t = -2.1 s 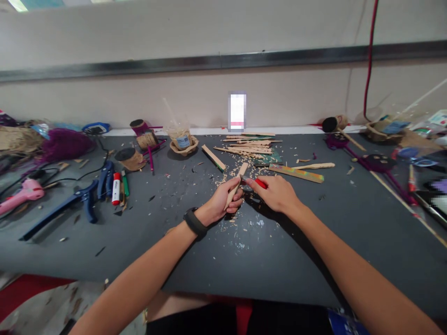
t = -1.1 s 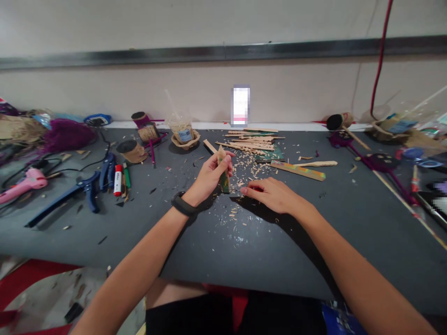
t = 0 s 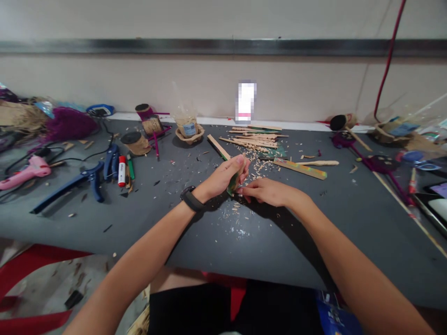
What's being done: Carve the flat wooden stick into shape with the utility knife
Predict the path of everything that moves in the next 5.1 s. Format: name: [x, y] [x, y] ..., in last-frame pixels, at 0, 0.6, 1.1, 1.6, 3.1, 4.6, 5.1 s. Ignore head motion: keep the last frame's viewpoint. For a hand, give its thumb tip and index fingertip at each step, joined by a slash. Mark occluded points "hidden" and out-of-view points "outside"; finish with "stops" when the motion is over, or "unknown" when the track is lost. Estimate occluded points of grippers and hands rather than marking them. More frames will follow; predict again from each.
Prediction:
flat wooden stick with green paint: [235, 178] [235, 179] [223, 174] [224, 174] [233, 178] [234, 177] [231, 174]
left hand: [245, 155]/[245, 172] [242, 157]/[242, 176] [222, 141]/[227, 162] [225, 141]/[231, 164] [243, 155]/[242, 164] [248, 156]/[247, 162] [237, 148]/[242, 156]
right hand: [237, 189]/[250, 202] [233, 192]/[248, 206] [234, 195]/[248, 204] [237, 189]/[245, 197] [238, 188]/[253, 197] stops

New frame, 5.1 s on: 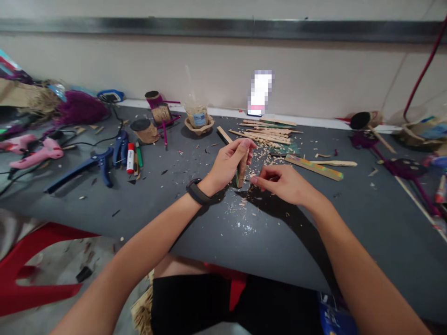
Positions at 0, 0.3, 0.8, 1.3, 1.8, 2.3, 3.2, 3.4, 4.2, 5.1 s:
flat wooden stick with green paint: [242, 167] [245, 170] [245, 172] [240, 169] [236, 167] [235, 166] [230, 164] [232, 167] [236, 168] [232, 169]
red utility knife: [263, 182] [260, 183] [260, 185] [257, 184] [255, 182] [253, 180] [254, 186] [254, 183] [249, 181] [255, 184]
left hand: [251, 140]/[253, 150] [260, 147]/[258, 159] [263, 150]/[258, 163] [251, 142]/[252, 157] [245, 137]/[245, 158] [244, 136]/[242, 158] [229, 126]/[234, 153] [235, 131]/[238, 159] [244, 132]/[243, 160] [231, 131]/[238, 163]
right hand: [249, 181]/[263, 191] [249, 182]/[262, 191] [246, 183]/[261, 190] [247, 182]/[259, 189] [243, 182]/[254, 185] [239, 181]/[255, 187] [240, 187]/[253, 192] [240, 185]/[253, 191] [236, 186]/[253, 191] [241, 182]/[259, 188]

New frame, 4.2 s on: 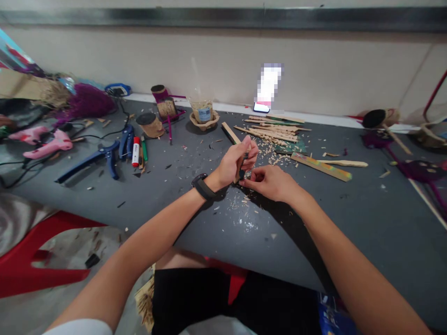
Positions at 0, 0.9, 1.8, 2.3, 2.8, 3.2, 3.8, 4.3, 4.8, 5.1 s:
flat wooden stick with green paint: [240, 164] [237, 166] [239, 165] [241, 166] [232, 161] [237, 164] [235, 164] [236, 163] [235, 168] [236, 168]
red utility knife: [254, 178] [259, 181] [253, 181] [252, 181] [260, 182] [258, 181] [256, 181] [253, 183] [257, 184] [258, 186]
left hand: [250, 128]/[248, 156] [237, 126]/[243, 159] [244, 126]/[243, 162] [249, 128]/[246, 162] [229, 118]/[233, 151] [240, 126]/[244, 161] [239, 125]/[242, 160] [243, 126]/[242, 159] [237, 125]/[239, 161] [237, 129]/[239, 166]

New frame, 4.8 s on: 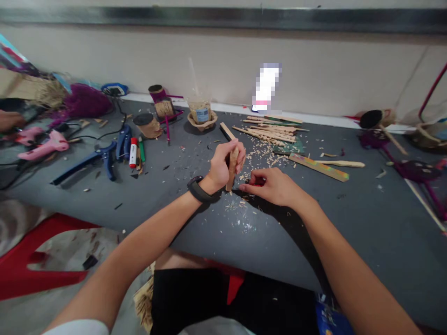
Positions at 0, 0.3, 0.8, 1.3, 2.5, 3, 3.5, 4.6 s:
flat wooden stick with green paint: [232, 169] [233, 170] [232, 167] [230, 165] [229, 163] [227, 167] [229, 165] [242, 163]
left hand: [234, 126]/[236, 162] [234, 130]/[236, 167] [226, 121]/[235, 148] [217, 121]/[228, 146] [220, 121]/[227, 145] [214, 137]/[221, 150] [222, 127]/[224, 144] [258, 148]/[254, 157]

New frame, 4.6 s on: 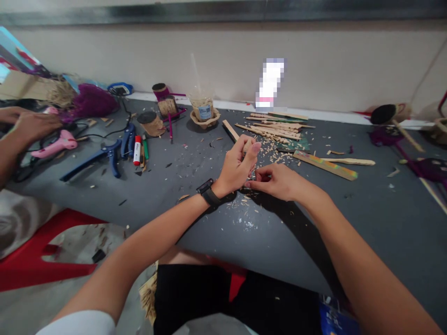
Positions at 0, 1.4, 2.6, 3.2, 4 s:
flat wooden stick with green paint: [244, 160] [247, 164] [264, 150] [253, 144] [265, 152]
red utility knife: [260, 181] [256, 179] [278, 165] [276, 169] [272, 169]
left hand: [260, 144]/[256, 153] [254, 138]/[255, 155] [273, 111]/[271, 143] [251, 113]/[260, 126] [273, 115]/[273, 142]
right hand: [244, 185]/[262, 189] [239, 185]/[257, 188] [262, 168]/[278, 175] [262, 169]/[276, 175] [255, 172]/[275, 176]

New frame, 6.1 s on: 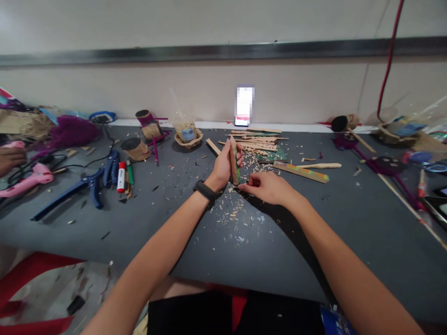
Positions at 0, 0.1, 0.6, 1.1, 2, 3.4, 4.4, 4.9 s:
red utility knife: [251, 185] [251, 185] [256, 185] [254, 184] [250, 184] [260, 183] [252, 182] [247, 185]
left hand: [232, 135]/[241, 150] [231, 135]/[237, 147] [234, 137]/[240, 151] [247, 144]/[241, 157] [243, 142]/[241, 168] [236, 136]/[241, 149] [233, 139]/[238, 162] [235, 140]/[239, 164]

